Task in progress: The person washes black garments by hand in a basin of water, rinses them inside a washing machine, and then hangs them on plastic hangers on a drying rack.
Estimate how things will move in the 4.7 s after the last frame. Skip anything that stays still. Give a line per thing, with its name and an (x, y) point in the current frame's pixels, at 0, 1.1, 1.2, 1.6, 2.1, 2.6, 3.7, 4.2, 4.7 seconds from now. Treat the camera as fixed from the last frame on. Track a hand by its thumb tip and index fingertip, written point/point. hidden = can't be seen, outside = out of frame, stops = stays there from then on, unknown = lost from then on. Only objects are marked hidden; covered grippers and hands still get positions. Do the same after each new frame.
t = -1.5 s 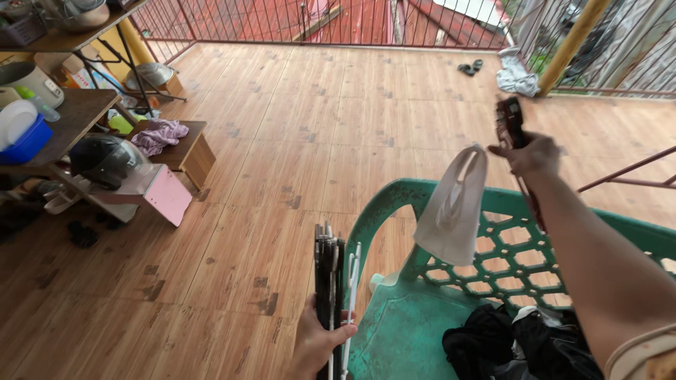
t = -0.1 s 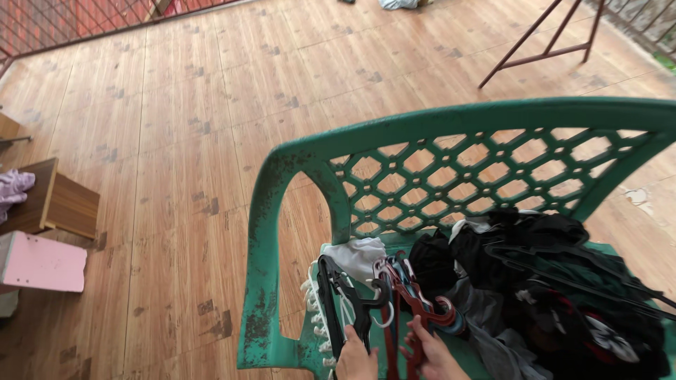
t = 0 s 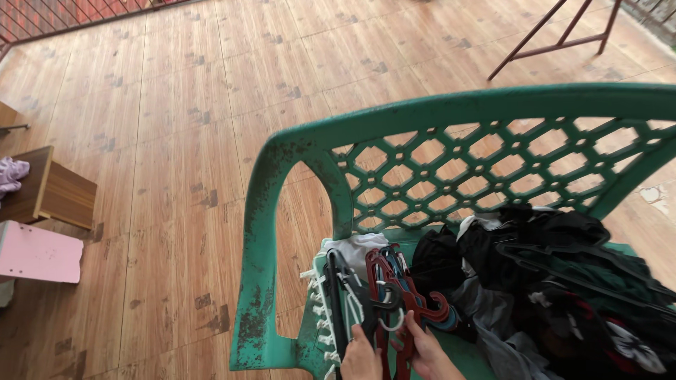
bunch of black and white hangers: (350, 315) (359, 313) (358, 313) (387, 310) (369, 313) (430, 269) hidden hidden hidden
left hand: (378, 352)/(353, 328) (397, 348)/(374, 328) (396, 351)/(372, 329) (411, 357)/(399, 321) (418, 319)/(403, 292) outside unknown
right hand: (411, 311)/(404, 320) (415, 337)/(421, 344) (411, 343)/(423, 344) (411, 348)/(413, 336) (477, 331)/(482, 316) outside unknown

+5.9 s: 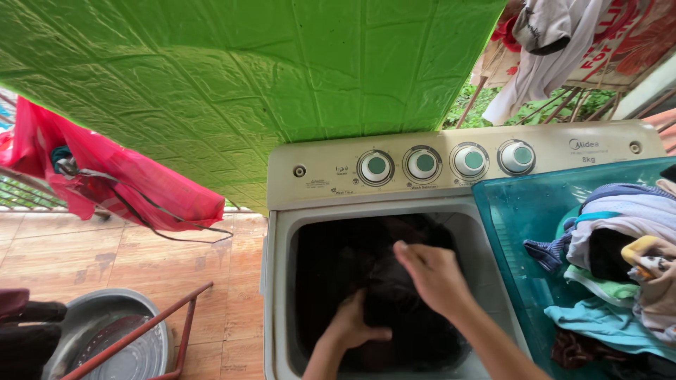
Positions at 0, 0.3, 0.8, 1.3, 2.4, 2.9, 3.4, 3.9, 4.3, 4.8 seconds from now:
black garment: (393, 293) (397, 260) hidden hidden hidden (371, 297) (386, 255) (390, 273) (357, 282) (371, 276)
left hand: (387, 330)/(367, 283) (348, 273)/(349, 264) (352, 299)/(342, 272) (340, 305)/(325, 290) (364, 276)/(341, 244) (361, 316)/(355, 295) (351, 280)/(343, 261) (404, 311)/(388, 255) (319, 252)/(353, 251) (344, 244)/(351, 228)
right hand: (399, 249)/(414, 273) (420, 230)/(436, 228) (398, 286)/(418, 258) (416, 300)/(425, 291) (402, 267)/(412, 251) (387, 290)/(389, 290) (450, 229)/(444, 224) (389, 248)/(370, 245) (383, 252)/(355, 251) (415, 248)/(371, 254)

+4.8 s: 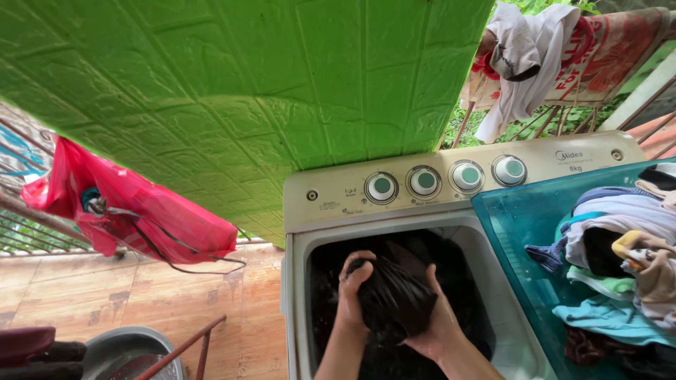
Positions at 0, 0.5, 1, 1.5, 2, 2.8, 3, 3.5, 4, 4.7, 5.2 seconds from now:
black garment: (394, 299) (385, 304) (393, 291) (412, 286) (403, 278) (396, 313) (382, 319) (362, 313) (339, 305) outside hidden
left hand: (366, 269)/(371, 254) (405, 276)/(405, 291) (403, 272)/(394, 267) (458, 335)/(457, 315) (379, 280)/(377, 284) (420, 289)/(412, 302) (412, 292)/(403, 307) (397, 301)/(396, 303) (289, 303)/(290, 300) outside unknown
right hand: (433, 269)/(391, 278) (378, 347)/(381, 348) (387, 348)/(380, 348) (432, 270)/(388, 278) (429, 265)/(430, 254) outside/(377, 371) (376, 359)/(379, 351) (349, 348)/(356, 347) (383, 231)/(359, 246) (147, 376)/outside unknown

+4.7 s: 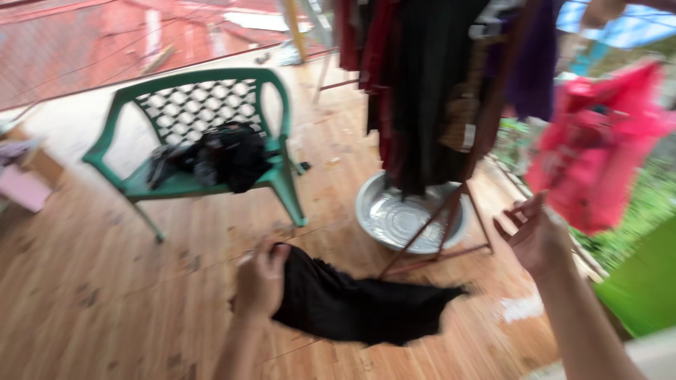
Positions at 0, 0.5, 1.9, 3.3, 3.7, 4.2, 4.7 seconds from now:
black garment: (354, 306) (209, 287) (122, 112) (103, 86) (83, 61) (95, 73) (95, 73)
left hand: (282, 246)/(275, 244) (231, 215)/(203, 192) (96, 96)/(99, 83) (80, 62)/(83, 61) (62, 36)/(64, 30) (66, 48)/(73, 52) (78, 49)/(78, 53)
right hand: (545, 197)/(536, 207) (248, 291)/(247, 280) (203, 135)/(205, 126) (108, 76)/(107, 81) (104, 38)/(110, 43) (120, 40)/(120, 45) (109, 48)/(111, 45)

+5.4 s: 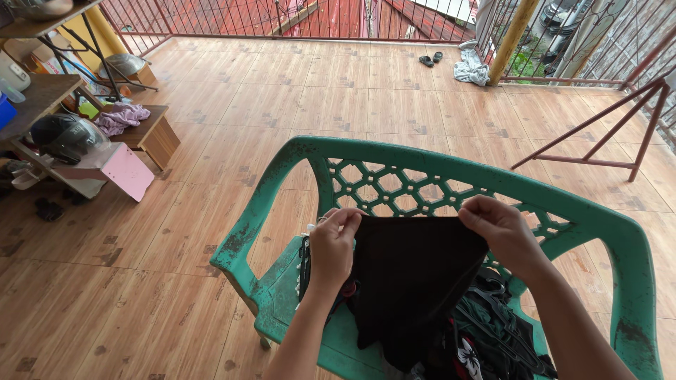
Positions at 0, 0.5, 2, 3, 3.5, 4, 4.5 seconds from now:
black garment: (412, 280) (410, 283) (415, 290) (399, 303) (388, 293) (392, 276) (433, 314)
black plastic hanger: (513, 335) (513, 335) (513, 335) (513, 335) (536, 206) (436, 209) (452, 258)
left hand: (358, 216)/(361, 215) (387, 229)/(378, 222) (406, 258)/(398, 255) (384, 259)/(401, 225) (382, 240)/(391, 199) (357, 208)/(359, 165) (382, 232)/(404, 221)
right hand: (460, 216)/(459, 219) (447, 245)/(445, 239) (457, 212)/(449, 224) (481, 340)/(507, 327) (535, 244)/(526, 242) (447, 255)/(448, 243) (506, 309)/(508, 293)

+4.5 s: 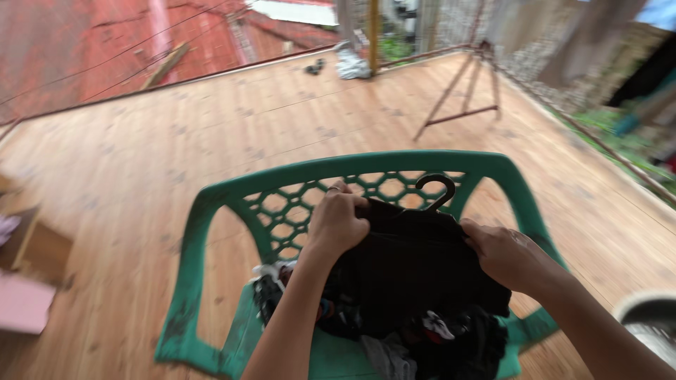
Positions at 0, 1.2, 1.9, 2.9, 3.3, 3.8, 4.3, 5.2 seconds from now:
black garment: (417, 269) outside outside outside outside outside outside hidden
black plastic hanger: (417, 214) outside outside outside outside outside hidden hidden
left hand: (351, 221)/(364, 206) outside outside outside outside outside outside unknown
right hand: (466, 239)/(461, 228) outside outside outside outside outside outside unknown

